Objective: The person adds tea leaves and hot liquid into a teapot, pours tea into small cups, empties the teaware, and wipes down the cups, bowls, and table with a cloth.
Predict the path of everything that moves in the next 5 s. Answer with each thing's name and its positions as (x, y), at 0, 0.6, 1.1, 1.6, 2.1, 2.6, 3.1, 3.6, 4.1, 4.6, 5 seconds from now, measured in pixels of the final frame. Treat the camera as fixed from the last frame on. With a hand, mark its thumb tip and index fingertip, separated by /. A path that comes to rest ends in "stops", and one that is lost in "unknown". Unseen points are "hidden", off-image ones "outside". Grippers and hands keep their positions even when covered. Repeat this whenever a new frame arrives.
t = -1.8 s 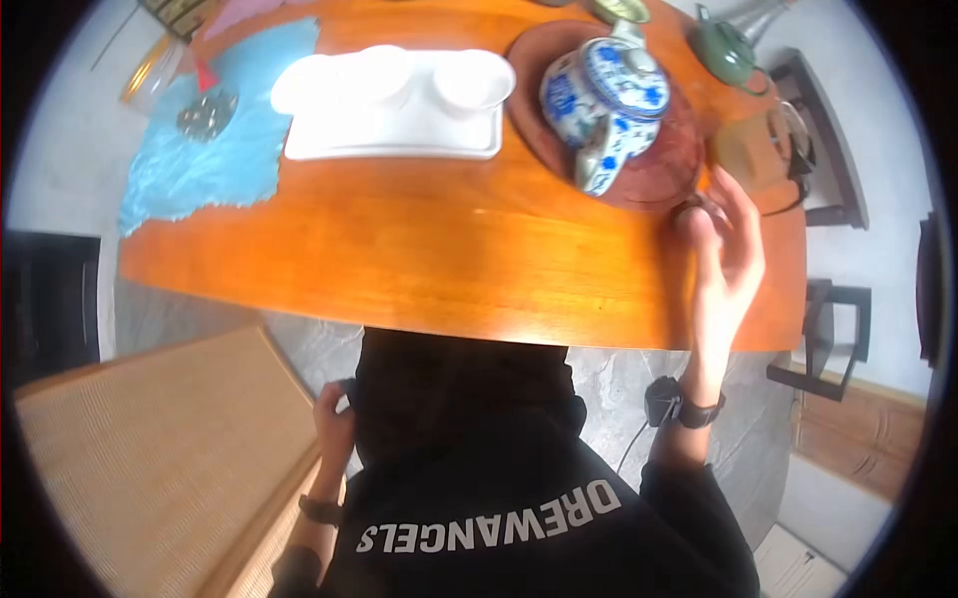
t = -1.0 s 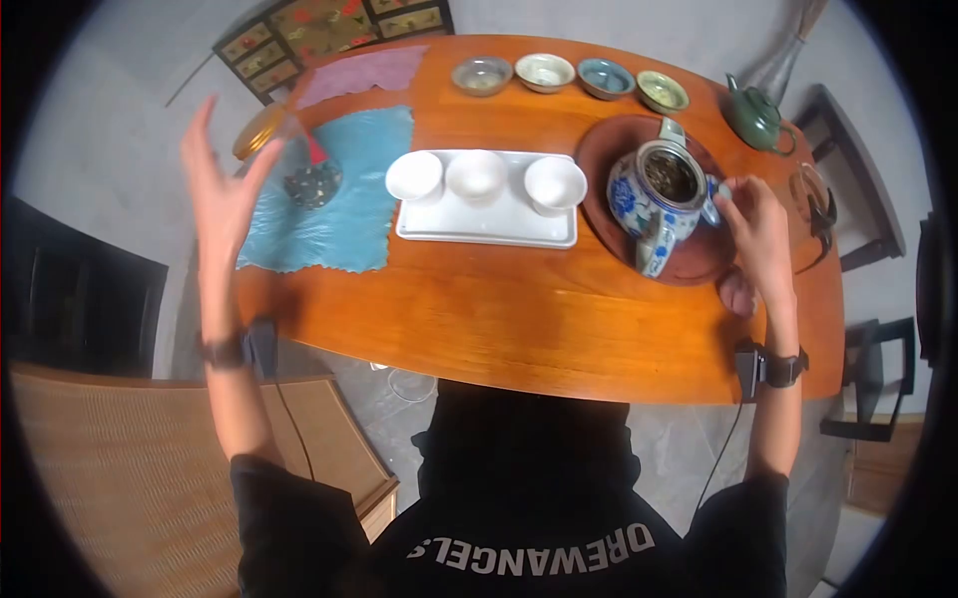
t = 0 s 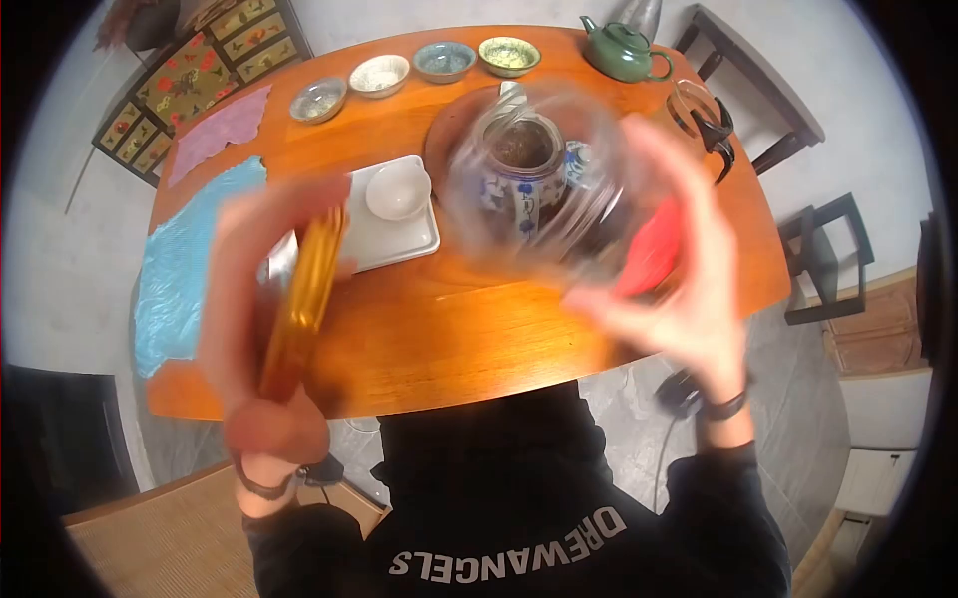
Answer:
clear tea jar with red label: (576, 202) (642, 107) (599, 159) (364, 376) (185, 258) stops
gold jar lid: (304, 303) (379, 375) (360, 357) (270, 411) (145, 233) (141, 239) stops
glass pitcher with black handle: (696, 123) (696, 123) (696, 123) (696, 123) (678, 137) (648, 104) (585, 95) (552, 77) (578, 82) (650, 110) (665, 130)
left hand: (235, 436)/(319, 196) (353, 402)/(383, 332) (323, 389)/(358, 293) (356, 440)/(256, 314) (164, 242)/(147, 181) (181, 222)/(175, 177) (270, 239)/(269, 173) (296, 262)/(278, 173) (298, 262)/(279, 173) (298, 258)/(283, 174) (290, 262)/(288, 174)
right hand: (571, 299)/(623, 130) (666, 158)/(650, 46) (605, 259)/(617, 95) (474, 400)/(440, 251) (736, 142)/(715, 155) (708, 67)/(708, 81) (625, 63)/(641, 63) (613, 37)/(637, 27) (638, 49)/(645, 48) (724, 103)/(710, 105) (731, 137)/(720, 140)

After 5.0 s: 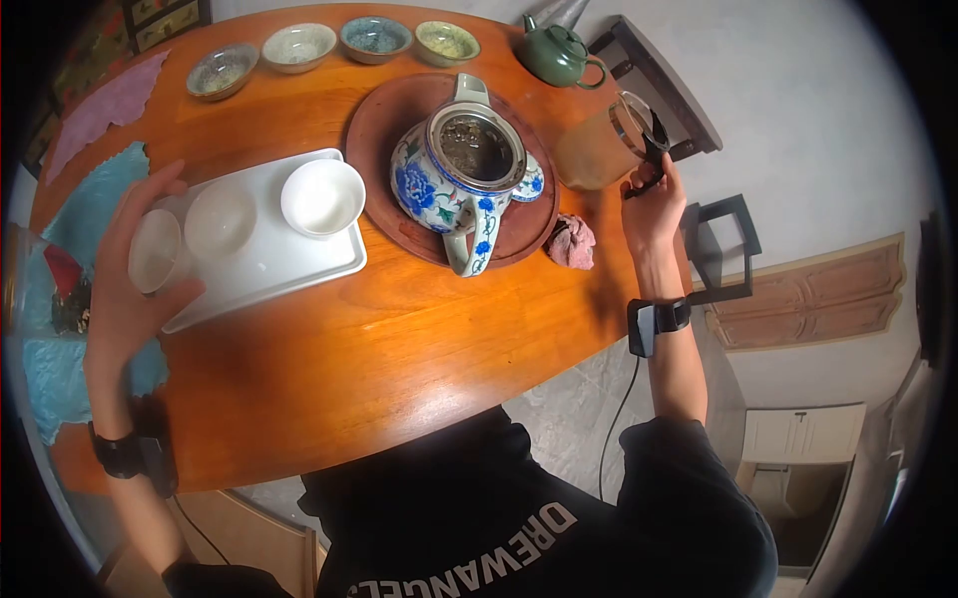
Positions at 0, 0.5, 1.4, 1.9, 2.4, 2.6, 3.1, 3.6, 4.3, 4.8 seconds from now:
blue and white porcelain teapot: (460, 170) (460, 170) (466, 180) (500, 198) (505, 166) (503, 154) (485, 139) (389, 96) (365, 69) (252, 64)
blue and white teapot lid: (530, 179) (532, 172) (494, 141) (511, 150) (484, 137) (478, 124) (478, 99) (351, 62) (336, 37) (204, 57)
left hand: (182, 291)/(180, 169) (171, 285)/(174, 164) (409, 241)/(499, 154) (465, 281)/(538, 191) (447, 337)/(535, 243) (477, 328)/(522, 234) (467, 337)/(503, 229) (374, 336)/(394, 194) (329, 317)/(307, 162) (253, 329)/(165, 200)
right hand: (667, 158)/(655, 159) (528, 178)/(528, 150) (456, 252)/(514, 163) (591, 175)/(570, 165) (620, 86)/(587, 82) (613, 57)/(580, 58) (619, 65)/(585, 56) outside outside unknown

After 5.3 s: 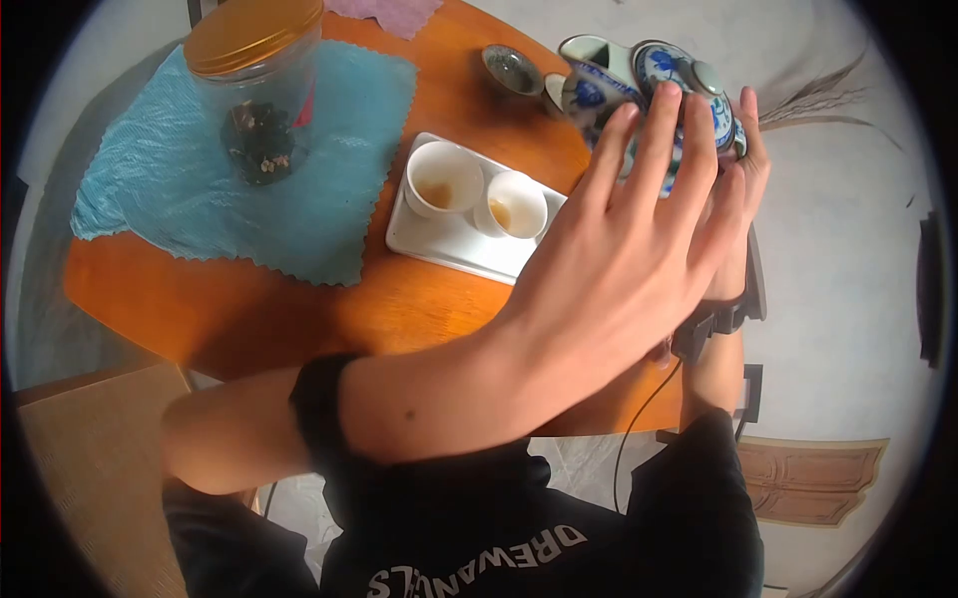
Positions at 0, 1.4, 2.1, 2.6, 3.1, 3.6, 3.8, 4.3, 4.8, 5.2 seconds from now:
blue and white porcelain teapot: (651, 108) (643, 111) (682, 155) (713, 186) (717, 180) (700, 160) (693, 160) (695, 161) (689, 216) (678, 272)
blue and white teapot lid: (689, 84) (654, 91) (695, 138) (712, 166) (712, 161) (690, 142) (682, 144) (682, 143) (687, 188) (689, 234)
left hand: (686, 247)/(719, 168) (670, 176)/(678, 103) (700, 218)/(716, 154) (720, 245)/(730, 177) (715, 248)/(729, 183) (712, 236)/(709, 162) (707, 237)/(699, 164) (715, 224)/(701, 158) (730, 241)/(731, 198) (667, 256)/(701, 238)
right hand: (725, 107)/(732, 84) (706, 110)/(719, 103) (736, 162)/(746, 157) (760, 174)/(768, 165) (761, 152)/(765, 137) (731, 126)/(728, 105) (719, 123)/(713, 102) (724, 124)/(717, 101) (765, 231)/(761, 226) (711, 271)/(711, 267)

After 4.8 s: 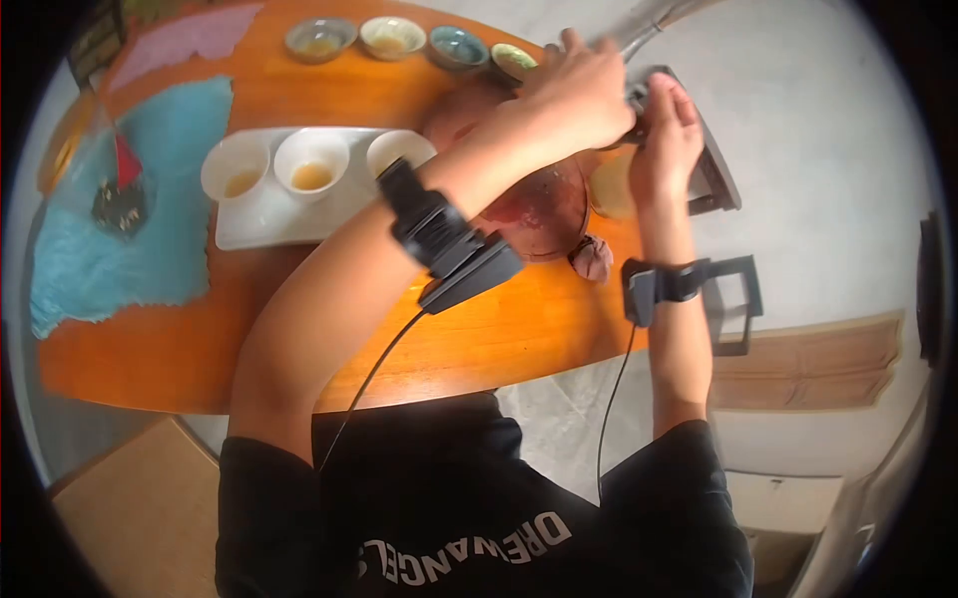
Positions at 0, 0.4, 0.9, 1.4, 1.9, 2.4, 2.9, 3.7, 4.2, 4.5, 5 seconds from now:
blue and white porcelain teapot: (543, 91) (529, 151) (517, 168) stops
blue and white teapot lid: (540, 65) (546, 110) (537, 144) stops
small white teacup: (237, 169) (237, 169) (230, 160) (223, 150) (259, 137) (233, 155) (234, 174) (225, 184) (223, 186) (225, 192) (231, 193)
small white teacup: (311, 163) (311, 163) (311, 163) (311, 163) (311, 163) (311, 163) (311, 163) (383, 90) (717, 159) (707, 155) (713, 132)
small white teacup: (398, 155) (398, 155) (398, 155) (398, 155) (385, 152) (330, 132) (375, 146) (376, 153) stops
left hand: (607, 101)/(593, 54) (519, 144)/(558, 107) (313, 199)/(363, 85) (242, 177)/(227, 77) (238, 173)/(327, 87) (234, 187)/(252, 76) (251, 204)/(236, 108) (238, 216)/(228, 115) (230, 218)/(224, 115) (233, 220)/(228, 116) (240, 226)/(236, 122)
right hand: (658, 78)/(652, 75) (591, 142)/(591, 138) (538, 210)/(546, 204) (417, 222)/(430, 147) (387, 186)/(398, 111) (363, 141)/(327, 92) (377, 173)/(384, 96) (366, 139)/(403, 79) (703, 162)/(721, 143) (701, 170)/(719, 132) (701, 143)/(721, 109)

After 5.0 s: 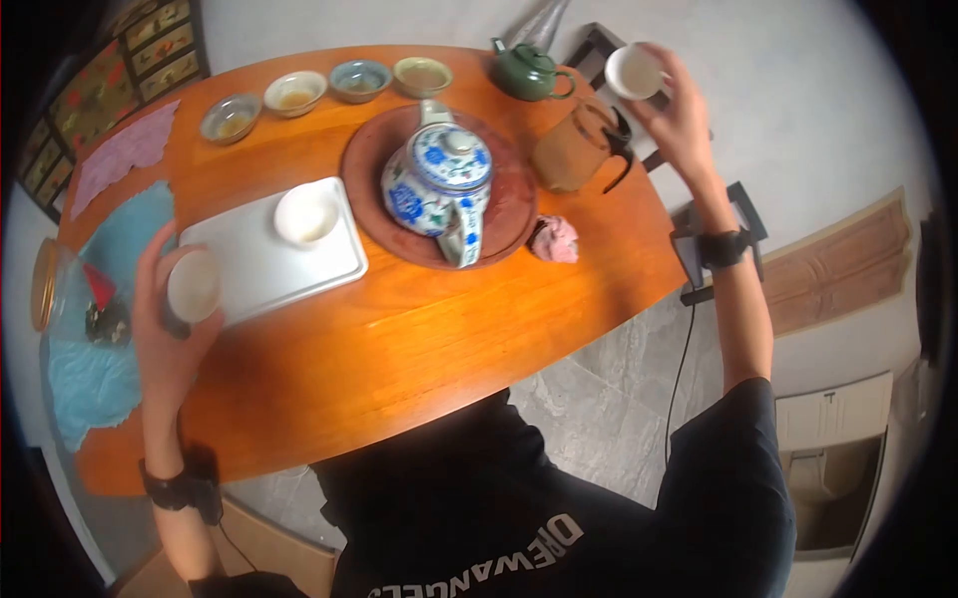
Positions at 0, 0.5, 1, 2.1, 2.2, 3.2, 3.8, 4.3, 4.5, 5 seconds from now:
small white teacup: (636, 73) (243, 213) (245, 238) stops
gray glazed bowl: (230, 118) (230, 118) (230, 118) (238, 109) (239, 109) hidden (247, 97) (237, 130) stops
cream glazed bowl: (295, 93) (295, 93) (295, 93) (295, 93) (295, 93) (295, 93) (295, 93) (295, 93) (295, 93) (302, 75)
green glazed bowl: (422, 76) (422, 76) (422, 76) (471, 30) (514, 25) (654, 112) (627, 83) (467, 42) (433, 66) (436, 71)
left hand: (209, 313)/(175, 225) (214, 312)/(174, 220) (209, 316)/(167, 222) (254, 142)/(225, 89) (249, 133)/(224, 89) (284, 71)/(326, 49) (245, 126)/(217, 79) (276, 131)/(244, 67) (306, 120)/(284, 61) (303, 100)/(288, 54)
right hand: (630, 89)/(637, 46) (258, 251)/(250, 181) (260, 258)/(250, 182) (453, 49)/(480, 4) (499, 41)/outside (639, 134)/(658, 67) (636, 112)/(618, 73) (434, 61)/(462, 37) (410, 88)/(436, 62) (413, 94)/(443, 63)

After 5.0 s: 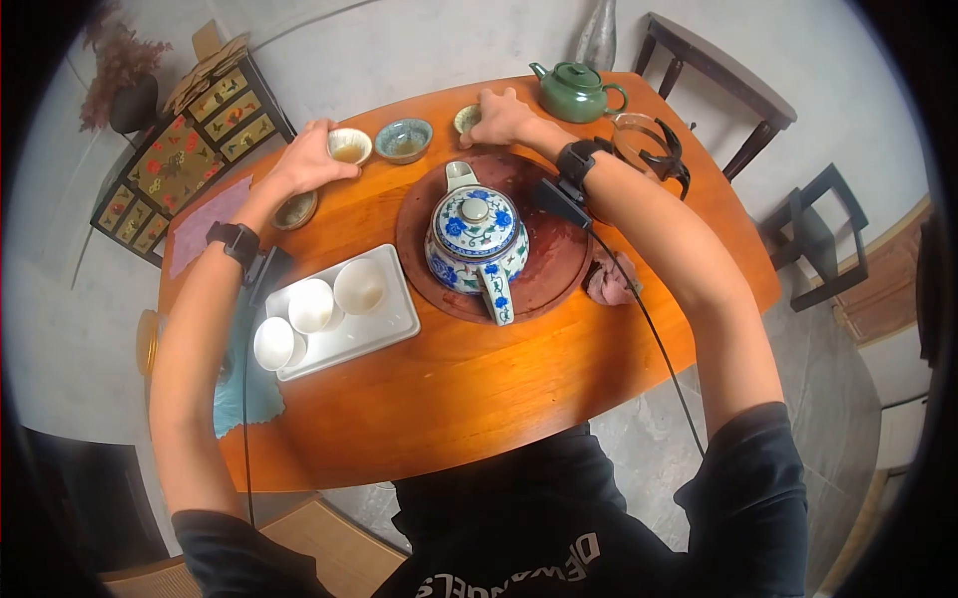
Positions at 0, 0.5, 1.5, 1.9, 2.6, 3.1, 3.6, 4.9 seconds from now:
cream glazed bowl: (349, 147) (389, 128) (359, 118) (373, 157) (358, 162) (350, 173) stops
blue glazed bowl: (404, 141) (404, 145) (501, 47) (683, 102) (647, 72) (407, 134) (412, 144) (412, 144)
small crumpled pink rag: (612, 278) (612, 278) (612, 278) (612, 278) (612, 278) (612, 278) (612, 278) (589, 443)
left hand: (354, 171)/(333, 128) (365, 148)/(395, 93) (376, 142)/(336, 101) (389, 179)/(361, 143) (364, 190)/(347, 139) (321, 284)/(296, 193) (352, 408)/(334, 367) (526, 447)/(510, 419)
right hand: (457, 144)/(485, 103) (410, 169)/(392, 115) (509, 84)/(512, 28) (687, 131)/(677, 58) (647, 105)/(636, 26) (419, 167)/(421, 109) (404, 147)/(416, 79) (651, 390)/(638, 375)

